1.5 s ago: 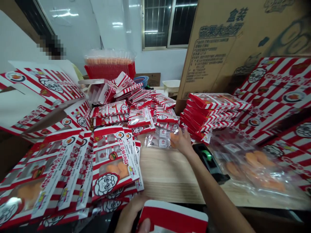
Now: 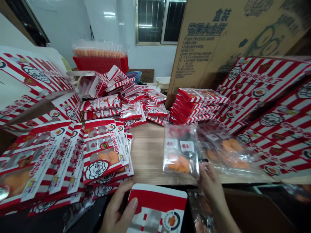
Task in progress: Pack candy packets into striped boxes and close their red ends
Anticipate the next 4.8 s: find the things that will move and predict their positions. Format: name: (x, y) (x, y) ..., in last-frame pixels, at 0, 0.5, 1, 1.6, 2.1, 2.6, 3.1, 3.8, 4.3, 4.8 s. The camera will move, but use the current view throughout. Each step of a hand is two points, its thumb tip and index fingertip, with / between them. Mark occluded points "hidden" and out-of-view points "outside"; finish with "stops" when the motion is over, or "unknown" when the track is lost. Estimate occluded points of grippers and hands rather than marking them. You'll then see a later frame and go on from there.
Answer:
clear candy packet: (181, 152) (162, 144) (185, 166) (197, 176) (187, 171) (191, 180) (163, 178) hidden hidden hidden
red striped window box: (156, 211) (161, 210) (161, 216) (156, 227) (165, 223) (172, 226) (164, 216) (163, 215) (126, 158) (112, 152)
left hand: (134, 194)/(134, 184) (149, 185)/(147, 185) (141, 174)/(138, 164) (142, 168)/(148, 171) (134, 173)/(138, 180) (153, 196)/(145, 206) (147, 187)/(139, 168) (148, 181)/(146, 195) (90, 151)/(90, 139) (109, 148)/(104, 140)
right hand: (197, 162)/(200, 167) (174, 161)/(172, 155) (193, 188)/(189, 185) (200, 208)/(191, 200) (197, 173)/(186, 165) (199, 193)/(187, 170) (183, 176)/(176, 174) (183, 213)/(173, 191) (135, 143)/(136, 135) (125, 127)/(122, 133)

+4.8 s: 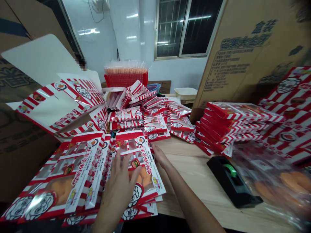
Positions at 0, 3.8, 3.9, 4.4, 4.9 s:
stack of filled striped boxes: (136, 184) (191, 147) (189, 145) stops
red striped window box: hidden (192, 173) (188, 172) (204, 178) (206, 178)
left hand: (137, 166)/(131, 155) (161, 124)/(169, 126) (160, 127)/(167, 128) (178, 166)/(176, 155) (180, 167)/(185, 170)
right hand: (149, 142)/(145, 147) (192, 179)/(202, 171) (190, 177)/(200, 171) (223, 188)/(235, 175) (229, 189)/(223, 183)

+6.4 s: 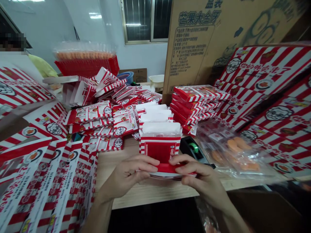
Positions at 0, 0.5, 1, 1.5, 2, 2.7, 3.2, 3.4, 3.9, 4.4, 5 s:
red striped window box: (168, 173) (165, 176) (167, 183) (171, 180) (170, 188) (169, 189) (173, 179) (171, 176) (173, 177) (173, 181) (172, 177)
left hand: (151, 174)/(159, 170) (150, 179)/(157, 176) (149, 176)/(155, 176) (152, 181)/(157, 180) (155, 181)/(160, 179) (156, 184)/(161, 181) (156, 182)/(161, 180) (154, 176)/(159, 172) (154, 175)/(158, 171) stops
right hand: (181, 178)/(178, 173) (177, 185)/(172, 179) (206, 161)/(208, 166) (208, 169)/(208, 176) (205, 169)/(205, 173) outside (174, 186)/(172, 209) (187, 205)/(176, 205) (189, 189)/(188, 201) (212, 208)/(222, 221) (215, 166)/(214, 167)

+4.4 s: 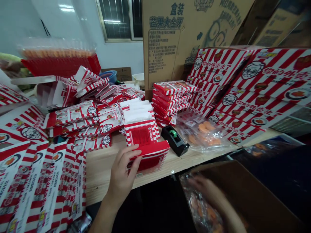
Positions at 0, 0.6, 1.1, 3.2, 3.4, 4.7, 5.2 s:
red striped window box: (151, 156) (150, 154) (151, 153) (103, 174) (100, 166) stops
red striped window box: (142, 134) (142, 134) (142, 134) (156, 144) (146, 150) (145, 151) (143, 151)
left hand: (136, 157)/(139, 153) (135, 156)/(139, 153) (137, 157)/(140, 154) (97, 206)/(108, 192) (124, 167)/(118, 152) (131, 149)/(141, 156) (135, 146)/(140, 145)
right hand: (187, 177)/(194, 185) (187, 144)/(188, 146) (185, 156)/(188, 162) (164, 142)/(164, 135) (160, 152)/(162, 138) (157, 145)/(158, 145) (157, 143)/(156, 143)

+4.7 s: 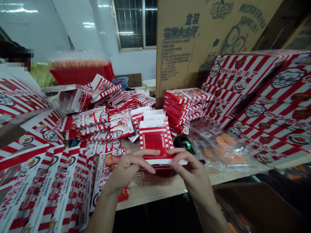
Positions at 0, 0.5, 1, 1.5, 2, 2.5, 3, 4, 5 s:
red striped window box: (159, 168) (157, 168) (157, 165) (157, 164) (157, 162) (162, 163) (164, 162) (161, 164) (112, 171)
red striped window box: (155, 140) (155, 140) (155, 140) (155, 140) (155, 140) (155, 140) (155, 140) (155, 140) (156, 150)
left hand: (143, 163)/(155, 173) (147, 160)/(153, 160) (147, 159)/(153, 155) (150, 176)/(154, 164) (148, 168)/(152, 164) (147, 167)/(151, 165) (147, 166)/(151, 165) (151, 171)/(158, 165) (109, 197)/(115, 188)
right hand: (172, 162)/(173, 162) (172, 159)/(170, 158) (167, 159)/(166, 155) (172, 171)/(167, 162) (170, 166)/(165, 162) (196, 157)/(190, 153) (203, 164)/(200, 167) (164, 165)/(175, 172) (159, 151)/(166, 143)

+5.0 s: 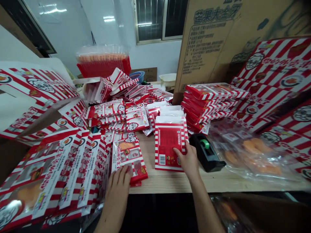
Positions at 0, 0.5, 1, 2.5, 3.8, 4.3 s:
red striped window box: (171, 145) (172, 156) (178, 160) (181, 163) (190, 160) (187, 164)
left hand: (125, 180)/(131, 174) (157, 153)/(146, 138) (152, 160)/(162, 156) (164, 169)/(170, 167) (174, 169)/(184, 162) (159, 176)/(169, 156)
right hand: (174, 147)/(182, 140) (190, 161)/(193, 147) (199, 160)/(200, 149) (200, 169)/(193, 165) (194, 165)/(212, 148) (199, 162)/(197, 156)

